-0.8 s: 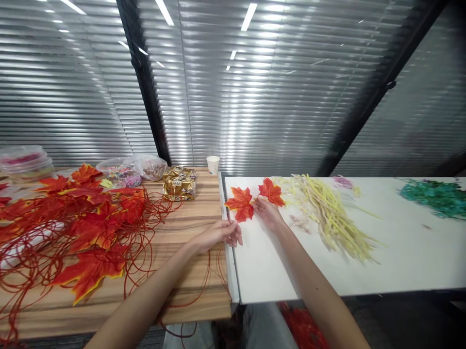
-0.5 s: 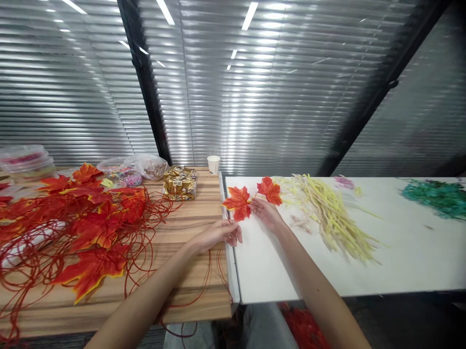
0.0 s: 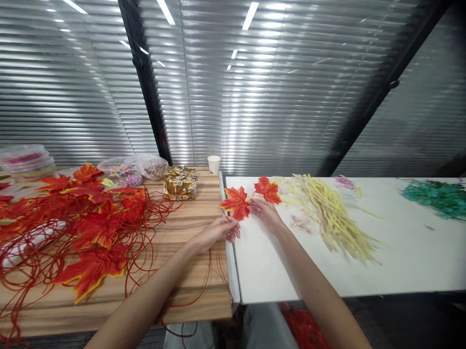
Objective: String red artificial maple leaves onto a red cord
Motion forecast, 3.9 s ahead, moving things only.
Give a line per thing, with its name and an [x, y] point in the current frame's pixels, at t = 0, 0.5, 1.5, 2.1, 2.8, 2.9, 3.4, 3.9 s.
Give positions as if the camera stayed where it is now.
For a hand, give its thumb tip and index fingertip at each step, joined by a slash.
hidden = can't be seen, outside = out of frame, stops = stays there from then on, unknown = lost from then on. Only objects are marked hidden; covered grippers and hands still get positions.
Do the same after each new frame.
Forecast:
red artificial maple leaf: [236, 203] [231, 208] [224, 206] [222, 206] stops
red artificial maple leaf: [267, 190] [258, 197] [253, 197] [251, 201] stops
left hand: [238, 221]/[240, 230] [232, 213]/[235, 223] [233, 216]/[234, 227] [235, 219]/[237, 227] [237, 226]/[236, 235] [237, 226]/[237, 235] [239, 224]/[238, 230] [239, 223]/[236, 228]
right hand: [253, 201]/[253, 200] [251, 203]/[249, 203] [246, 205]/[242, 209] [236, 212]/[234, 220] [230, 221]/[226, 223] [230, 221]/[227, 223] [232, 217]/[230, 219] [234, 214]/[233, 218]

